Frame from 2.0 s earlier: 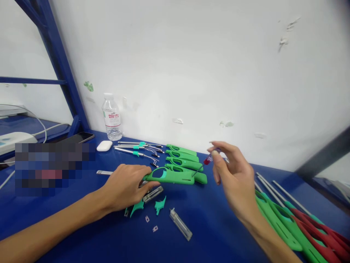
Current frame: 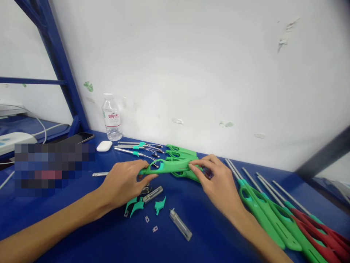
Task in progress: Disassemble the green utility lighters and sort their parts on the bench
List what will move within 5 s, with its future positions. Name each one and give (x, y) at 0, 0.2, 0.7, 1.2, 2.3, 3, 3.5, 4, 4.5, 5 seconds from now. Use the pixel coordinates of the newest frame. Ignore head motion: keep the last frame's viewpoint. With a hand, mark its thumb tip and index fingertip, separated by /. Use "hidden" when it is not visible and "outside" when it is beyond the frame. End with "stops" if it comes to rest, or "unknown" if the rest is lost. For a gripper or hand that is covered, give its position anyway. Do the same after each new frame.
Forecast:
green lighter front shell half: (171, 167) (172, 168) (173, 170) (172, 170) (170, 165) (170, 165) (170, 167) (174, 178) (175, 176) (175, 175)
metal lighter nozzle tube with teal collar: (104, 174) (106, 174) (107, 173) (107, 174) (104, 174) (104, 174) (105, 174) (112, 172) stops
left hand: (155, 174)/(144, 175) (156, 175)/(145, 176) (155, 176)/(147, 175) (155, 177)/(147, 175) (154, 172)/(143, 175) (154, 173)/(144, 175) (155, 174)/(146, 173) (159, 184)/(153, 181) (161, 183)/(147, 184) (154, 176)/(155, 173)
right hand: (193, 165)/(189, 166) (194, 164)/(192, 168) (195, 166)/(194, 170) (195, 165)/(194, 170) (177, 187)/(175, 191) (182, 192)/(176, 190) (179, 184)/(186, 193) (184, 169)/(190, 187) (185, 171)/(182, 174) (183, 178)/(182, 171)

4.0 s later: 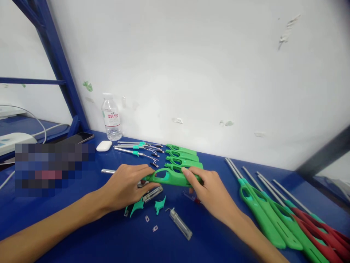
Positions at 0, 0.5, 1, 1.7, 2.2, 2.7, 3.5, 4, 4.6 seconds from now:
green lighter front shell half: (174, 178) (175, 175) (176, 174) (179, 179) (179, 179) (180, 179) (205, 153) (190, 197) (196, 218)
metal lighter nozzle tube with teal collar: (112, 172) (112, 174) (110, 174) (131, 174) (130, 173) (130, 174) (132, 166) (130, 162) (132, 166)
clear lighter fuel tank: hidden hidden hidden hidden hidden hidden (186, 159) (181, 152) (188, 165)
left hand: (159, 184)/(153, 180) (161, 183)/(147, 184) (154, 176)/(155, 173) (155, 178)/(157, 173) (155, 176)/(155, 174) (156, 176)/(153, 178) (150, 163)/(146, 166) (146, 159)/(143, 160) (150, 166)/(148, 167)
right hand: (184, 168)/(190, 186) (185, 171)/(182, 173) (183, 178)/(182, 171) (176, 188)/(177, 174) (175, 187)/(176, 173) (176, 187)/(177, 176) (203, 158)/(202, 153) (185, 187)/(193, 199) (195, 169)/(198, 181)

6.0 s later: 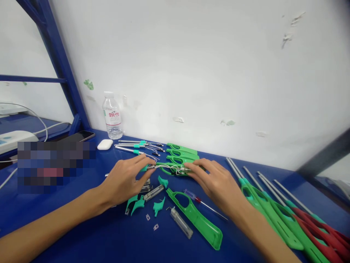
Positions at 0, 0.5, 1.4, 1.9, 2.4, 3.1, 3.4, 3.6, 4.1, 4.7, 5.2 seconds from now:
green lighter rear shell half: (178, 171) (178, 171) (196, 150) (189, 155) (175, 172) (174, 173) (186, 158) (180, 164) (165, 184) (165, 185) (168, 167)
metal lighter nozzle tube with teal collar: (136, 170) (134, 171) (128, 143) (129, 159) stops
clear lighter fuel tank: (187, 169) (186, 171) (210, 151) (202, 156) (186, 172) (185, 172) (199, 161) (194, 165) (175, 182) (174, 182) (190, 172)
left hand: (153, 169)/(156, 166) (153, 170)/(158, 167) (134, 142)/(137, 143) (141, 159)/(142, 163) (150, 165)/(155, 159) (153, 177)/(159, 179) (157, 192)/(161, 196) (157, 192)/(160, 199) (155, 180)/(164, 176) (156, 182)/(165, 178) (157, 174)/(162, 159)
right hand: (192, 172)/(186, 165) (191, 174)/(184, 166) (211, 155)/(205, 150) (203, 160)/(196, 155) (186, 174)/(179, 168) (185, 177)/(178, 169) (197, 163)/(192, 158) (192, 167)/(186, 161) (178, 189)/(170, 176) (176, 188)/(170, 176) (187, 172)/(183, 167)

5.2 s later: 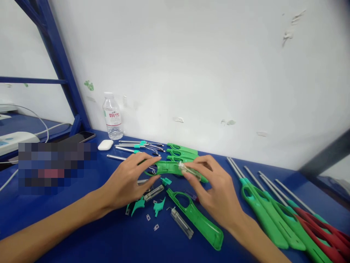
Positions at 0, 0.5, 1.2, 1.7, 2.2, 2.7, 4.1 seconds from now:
green lighter front shell half: (197, 217) (197, 217) (198, 219) (202, 195) (198, 178) (183, 188) (175, 185)
green lighter rear shell half: (168, 167) (167, 167) (166, 159) (166, 163) (169, 173) (168, 174) (170, 180)
clear lighter fuel tank: (190, 172) (169, 233) stops
left hand: (156, 174)/(161, 159) (156, 173)/(159, 158) (158, 168)/(158, 151) (160, 173)/(155, 146) (163, 184)/(161, 152) (161, 188)/(166, 168) (164, 196)/(167, 162)
right hand: (187, 172)/(183, 167) (161, 244)/(177, 230) (177, 209)/(186, 193) (184, 186)/(193, 200) (194, 168)/(186, 166) (179, 201)/(175, 178) (173, 196)/(172, 171)

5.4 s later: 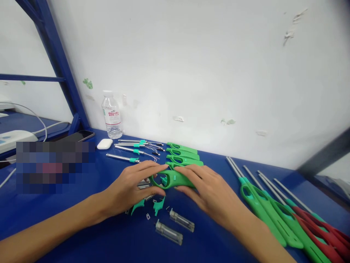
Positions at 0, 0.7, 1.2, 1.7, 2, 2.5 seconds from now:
green lighter front shell half: (176, 179) (191, 180) (188, 183) stops
green lighter rear shell half: (174, 177) (191, 182) (188, 184) stops
left hand: (162, 193)/(168, 167) (149, 169)/(158, 151) (150, 171)/(159, 150) (151, 172)/(161, 156) (154, 179)/(168, 177) (159, 192)/(173, 182)
right hand: (177, 188)/(175, 171) (193, 184)/(196, 177) (189, 188)/(193, 184) (190, 181)/(193, 185) (187, 181)/(194, 190) (189, 177)/(200, 189)

